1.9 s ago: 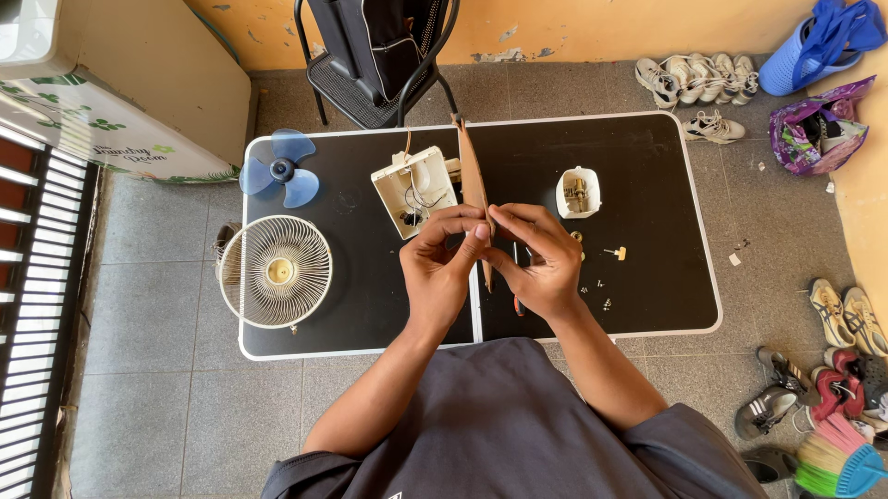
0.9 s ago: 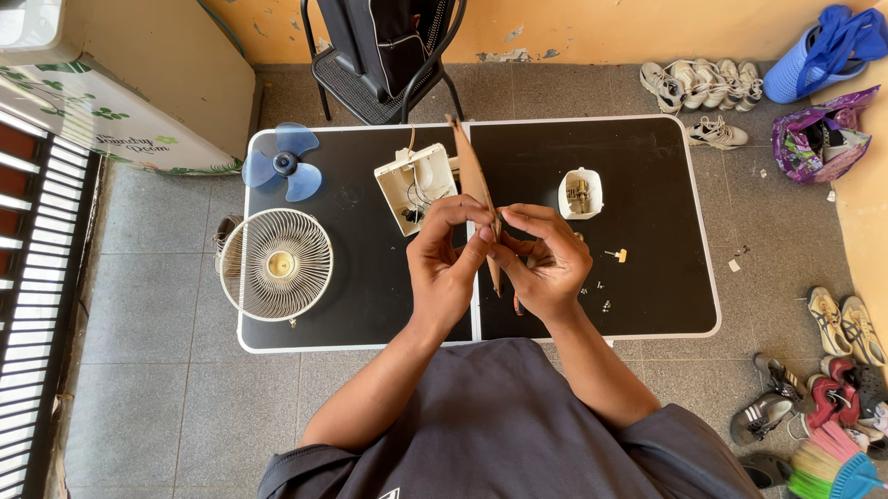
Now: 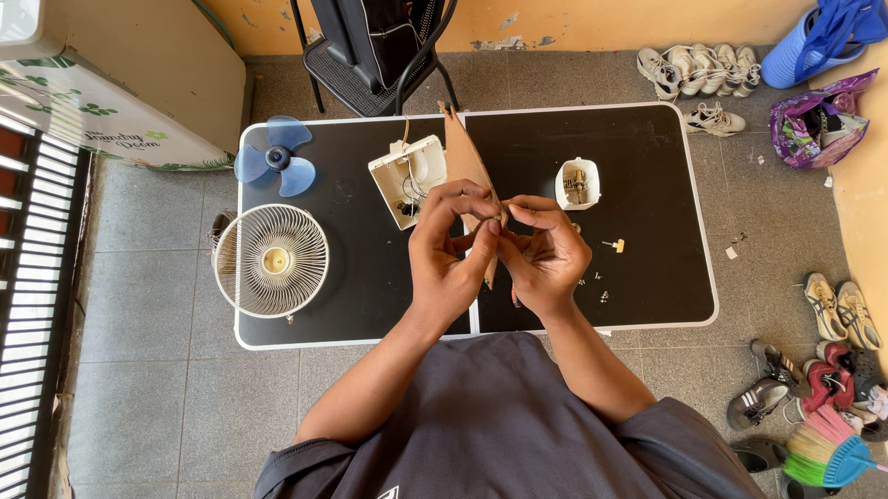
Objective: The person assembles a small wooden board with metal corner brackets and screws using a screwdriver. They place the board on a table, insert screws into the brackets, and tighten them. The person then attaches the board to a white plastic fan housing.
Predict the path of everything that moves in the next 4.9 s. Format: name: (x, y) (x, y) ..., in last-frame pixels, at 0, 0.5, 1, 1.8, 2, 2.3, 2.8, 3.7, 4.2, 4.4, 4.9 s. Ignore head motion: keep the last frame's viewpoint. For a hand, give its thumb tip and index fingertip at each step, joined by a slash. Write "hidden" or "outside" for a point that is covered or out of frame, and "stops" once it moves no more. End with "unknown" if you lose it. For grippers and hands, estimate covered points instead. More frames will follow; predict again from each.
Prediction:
brown wooden board: (470, 184) (469, 184) (470, 185) (523, 152) (518, 158) (517, 156) (514, 156) (521, 160) (517, 168) (487, 195) (456, 232)
left hand: (492, 221)/(492, 214) (501, 219)/(501, 210) (498, 218)/(505, 206) (508, 253)/(503, 243) (510, 263)/(514, 250) (517, 264)/(506, 248) (501, 260)/(511, 243) (501, 256)/(516, 244) (484, 271)/(502, 238) (454, 232)/(464, 208) (422, 224)/(425, 223)
right hand: (495, 232)/(511, 209) (499, 231)/(518, 210) (498, 231)/(522, 204) (613, 174)/(634, 151) (612, 170)/(628, 150) (613, 169)/(625, 152) (616, 168)/(626, 152) (619, 169)/(629, 154) (617, 174)/(622, 162) (574, 182)/(579, 178) (490, 252)/(484, 237)

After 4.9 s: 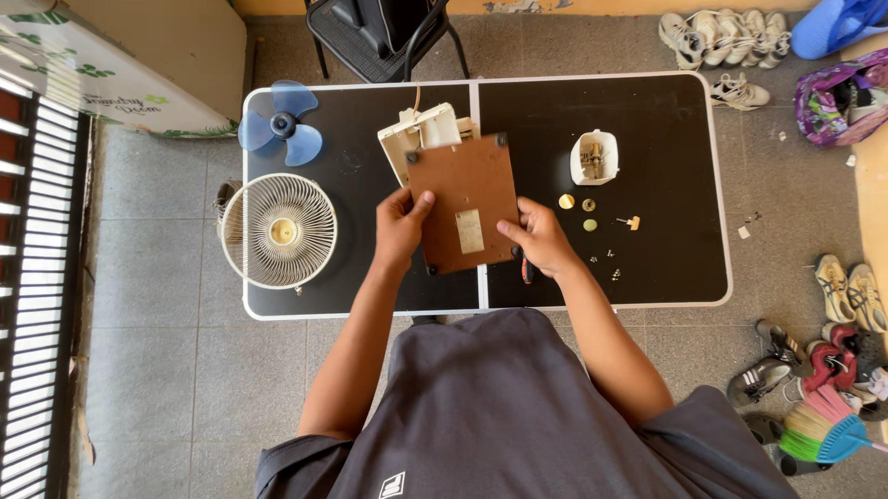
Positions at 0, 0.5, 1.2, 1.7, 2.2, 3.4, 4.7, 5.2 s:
brown wooden board: (465, 204) (510, 246) (537, 256) (519, 253) (515, 257) (439, 225) (428, 225) (434, 231)
white plastic fan base housing with motor: (422, 146) (422, 146) (420, 130) (422, 180) (419, 226) (372, 246) (369, 234) (379, 233)
left hand: (430, 196)/(433, 194) (423, 238)/(422, 228) (402, 168)/(394, 153) (401, 197)/(400, 185) (406, 218)/(409, 205) (393, 214)/(397, 197) (406, 217)/(401, 206) (405, 220)/(406, 215)
right hand: (500, 226)/(494, 210) (529, 268)/(529, 256) (553, 283)/(555, 266) (545, 271)/(543, 258) (550, 277)/(539, 254) (407, 187)/(416, 185) (437, 209)/(461, 159) (443, 217)/(466, 178)

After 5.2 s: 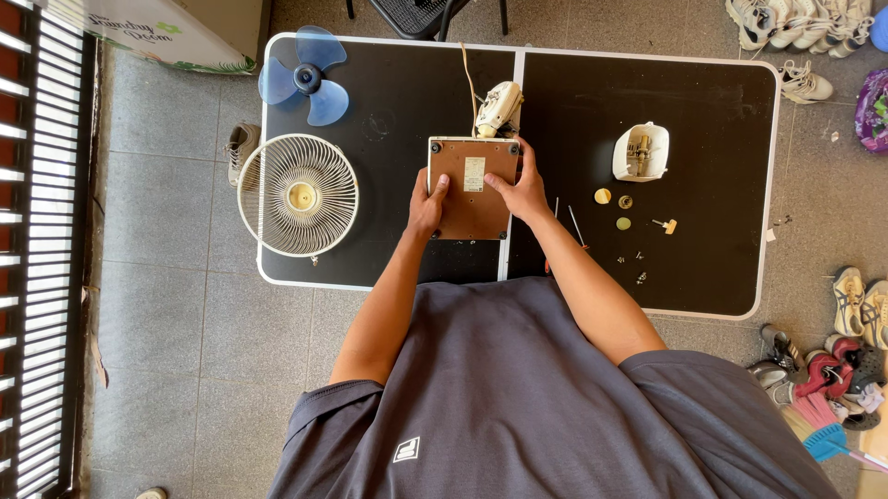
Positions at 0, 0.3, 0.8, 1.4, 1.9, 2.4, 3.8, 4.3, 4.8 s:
brown wooden board: (473, 190) (474, 189) (470, 189) (471, 177) (468, 163) (468, 170) (476, 187) (481, 190) (473, 188)
white plastic fan base housing with motor: (473, 187) (474, 187) (470, 187) (471, 177) (469, 164) (469, 170) (475, 186) stops
left hand: (445, 174)/(444, 169) (458, 188)/(444, 169) (448, 184)/(439, 165) (449, 172)/(440, 165) (450, 162)/(431, 151) (451, 176)/(428, 155) (442, 172)/(448, 171) (440, 171)/(450, 174) (434, 168)/(444, 170)
right hand: (485, 176)/(516, 137) (489, 175)/(517, 139) (483, 177)/(515, 141) (488, 181)/(515, 138) (487, 182)/(514, 141) (486, 194)/(509, 149) (498, 172)/(520, 155) (498, 185)/(523, 173) (507, 172)/(510, 160)

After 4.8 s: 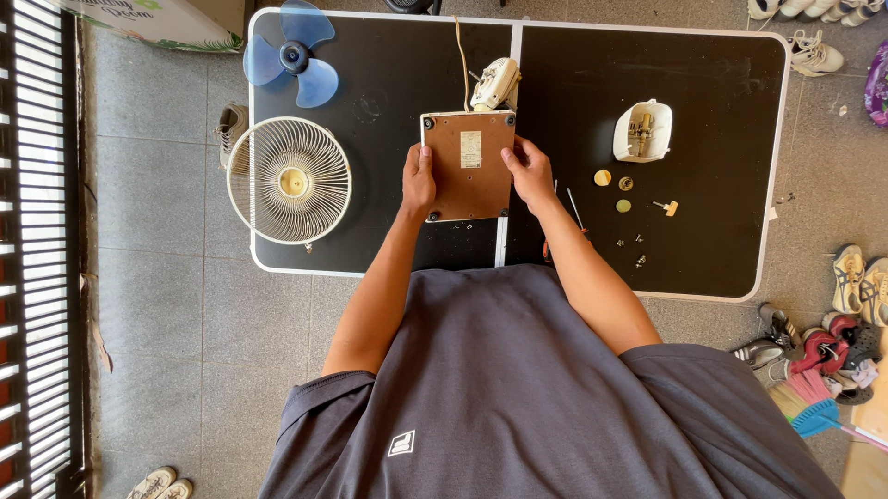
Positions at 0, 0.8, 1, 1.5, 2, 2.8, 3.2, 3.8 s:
brown wooden board: (468, 166) (463, 167) (464, 168) (468, 167) (471, 162) (477, 181) (499, 194) (552, 204)
white plastic fan base housing with motor: (468, 165) (463, 165) (464, 167) (468, 166) (470, 160) (471, 167) (461, 170) (457, 151)
left hand: (425, 146)/(437, 147) (421, 147)/(432, 148) (431, 152)/(433, 148) (426, 147)/(435, 150) (421, 144)/(443, 145) (452, 153)/(446, 155) (425, 144)/(434, 159) (422, 148)/(424, 144)
right hand: (502, 148)/(506, 135) (496, 150)/(499, 146) (497, 153)/(500, 145) (499, 151)/(505, 144) (494, 156)/(514, 138) (469, 171)/(506, 123) (518, 163)/(542, 142) (564, 175)/(594, 165)

